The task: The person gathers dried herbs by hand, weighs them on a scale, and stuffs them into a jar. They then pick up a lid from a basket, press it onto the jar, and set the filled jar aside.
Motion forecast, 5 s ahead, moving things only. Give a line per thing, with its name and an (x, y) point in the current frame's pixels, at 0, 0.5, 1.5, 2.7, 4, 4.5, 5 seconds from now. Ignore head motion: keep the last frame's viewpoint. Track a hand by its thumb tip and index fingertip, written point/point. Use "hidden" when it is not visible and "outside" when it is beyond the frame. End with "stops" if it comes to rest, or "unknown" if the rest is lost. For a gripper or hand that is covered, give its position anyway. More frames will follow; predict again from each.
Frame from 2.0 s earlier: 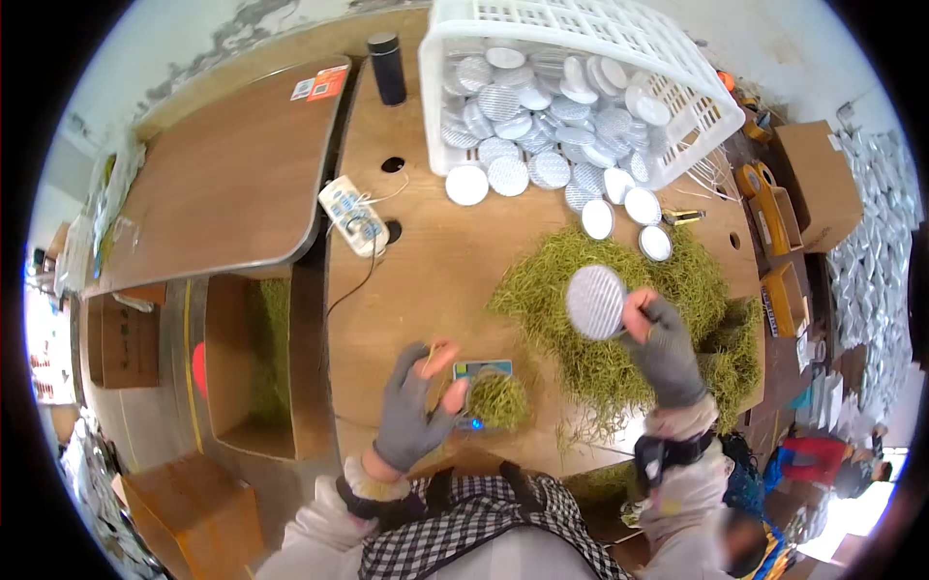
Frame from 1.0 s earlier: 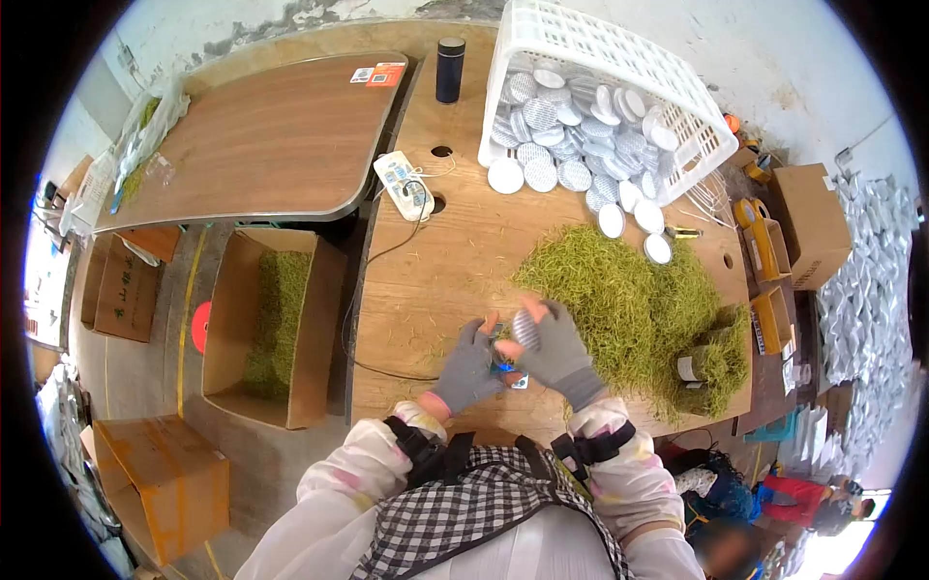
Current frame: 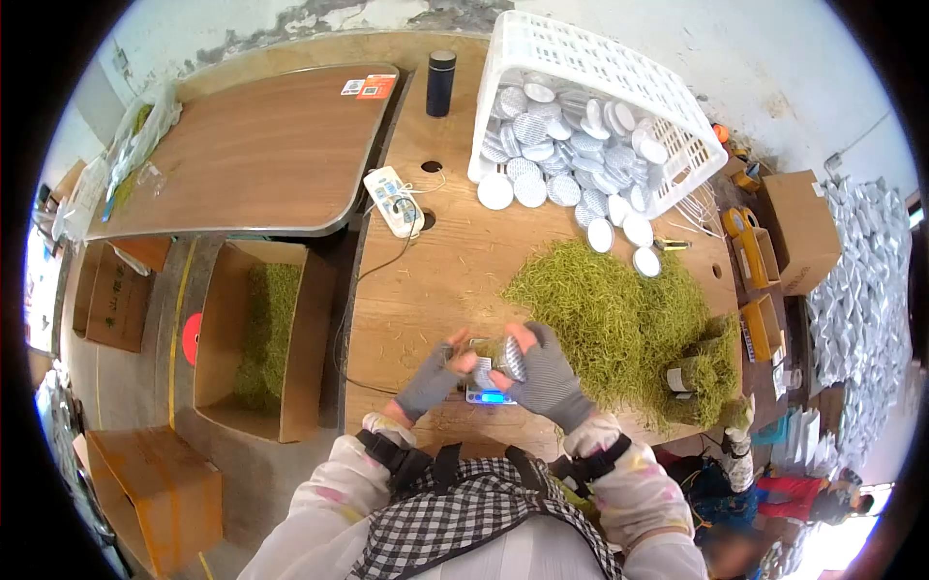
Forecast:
round foil-lined lid: (511, 358) (538, 365) (581, 358) (588, 324) (442, 157) stops
clear labelled jar of herbs: (488, 362) (496, 367) (524, 391) (542, 324) (439, 176) stops
clear labelled jar of herbs: hidden hidden hidden hidden (728, 376) (698, 406) (533, 383)
left hand: (472, 355)/(471, 331) (463, 338)/(497, 336) (533, 448)/(519, 411) (503, 296)/(495, 276) (480, 234)/(449, 186) (438, 358)/(415, 311) (424, 386)/(388, 341)
right hand: (494, 374)/(508, 324) (507, 382)/(540, 320) (599, 336)/(553, 310) (573, 316)/(587, 287) (706, 385)/(751, 396) (679, 408)/(719, 404) (525, 401)/(580, 347)

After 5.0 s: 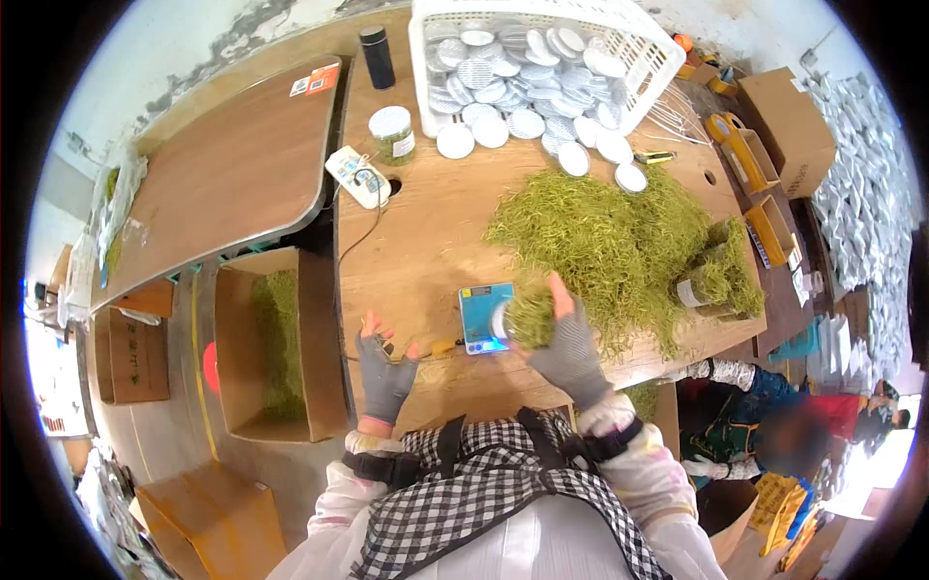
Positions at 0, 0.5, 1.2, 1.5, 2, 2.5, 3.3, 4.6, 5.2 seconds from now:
clear labelled jar of herbs: (524, 319) (496, 303) stops
left hand: (416, 346)/(370, 308) (393, 372)/(361, 343) (451, 349)/(421, 294) (496, 326)/(473, 263) (492, 308)/(496, 282) (505, 309)/(488, 272) (517, 311)/(522, 287) (514, 320)/(506, 266) (520, 315)/(503, 263)
right hand: (518, 339)/(561, 270) (529, 345)/(566, 286) (531, 352)/(543, 322) (516, 327)/(529, 288) (514, 305)/(515, 296) (508, 319)/(514, 278) (608, 327)/(622, 319) (526, 319)/(521, 293) (595, 315)/(617, 305)

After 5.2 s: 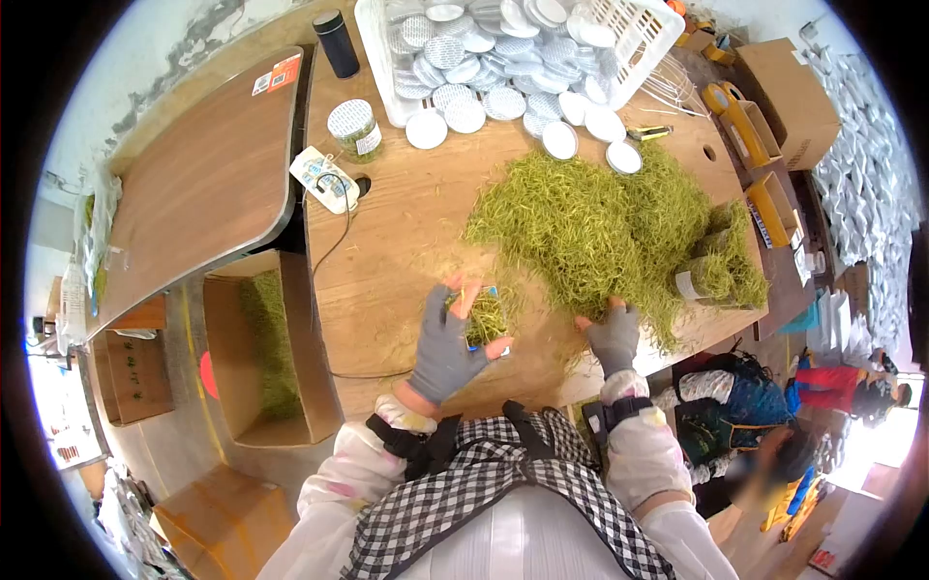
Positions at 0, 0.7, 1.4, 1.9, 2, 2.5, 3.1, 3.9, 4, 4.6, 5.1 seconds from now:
clear labelled jar of herbs: (486, 316) (486, 316) (488, 318) (476, 306) (476, 307) (467, 310) (466, 315) (450, 324) (452, 324) (460, 328) (440, 352)
round foil-lined lid: (559, 139) (559, 139) (559, 139) (556, 134) (560, 134) (520, 297) (479, 308) (454, 324) (456, 325) (467, 320) (490, 356)
left hand: (502, 334)/(478, 282) (494, 359)/(438, 283) (499, 336)/(486, 295) (495, 338)/(491, 298) (498, 340)/(490, 294) (474, 358)/(415, 281) (487, 345)/(446, 289) (478, 332)/(453, 291) (478, 332)/(455, 291) (480, 342)/(452, 290) (379, 331)/(422, 305)
right hand: (588, 314)/(612, 301) (503, 325)/(512, 313) (554, 222)/(563, 195) (544, 143)/(576, 117) (547, 142)/(576, 116) (537, 314)/(507, 249) (468, 345)/(468, 255) (452, 341)/(437, 288) (453, 341)/(441, 286) (463, 336)/(455, 281) (468, 366)/(477, 279)

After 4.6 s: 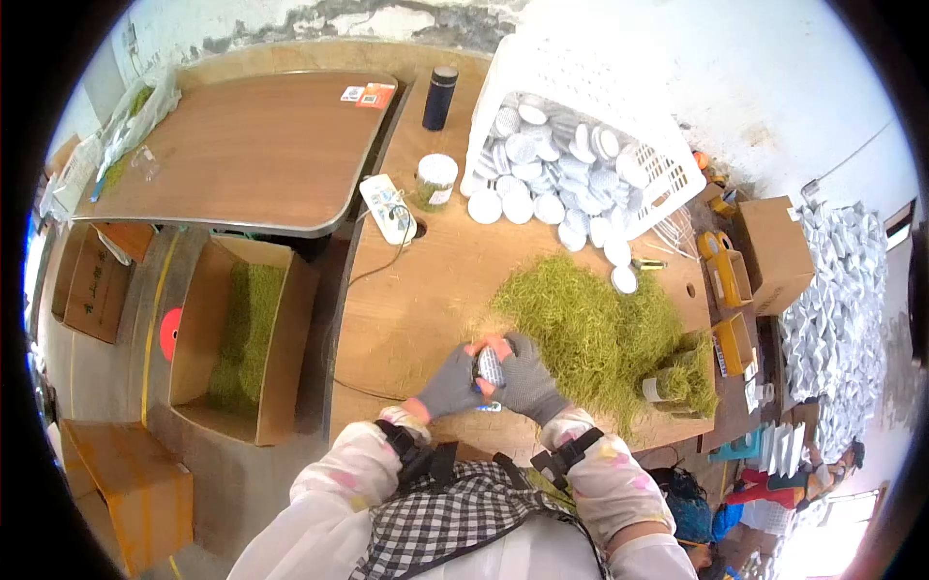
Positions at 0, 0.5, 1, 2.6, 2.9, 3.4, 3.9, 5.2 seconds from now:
clear labelled jar of herbs: (480, 371) (502, 369) (525, 385) hidden hidden hidden hidden hidden
round foil-lined lid: (491, 365) (552, 374) (578, 379) hidden hidden hidden hidden hidden
left hand: (493, 387)/(481, 340) (457, 341)/(484, 335) (503, 382)/(504, 348) (480, 407)/(485, 380) (449, 277)/(438, 251) (471, 157)/(451, 130) (499, 123)/(484, 119) (445, 187)/(429, 145)
right hand: (484, 378)/(493, 332) (543, 373)/(556, 320) (574, 365)/(559, 332) outside (626, 430)/(624, 424) (648, 239)/(654, 243) (660, 208)/(659, 213) (609, 210)/(617, 207)

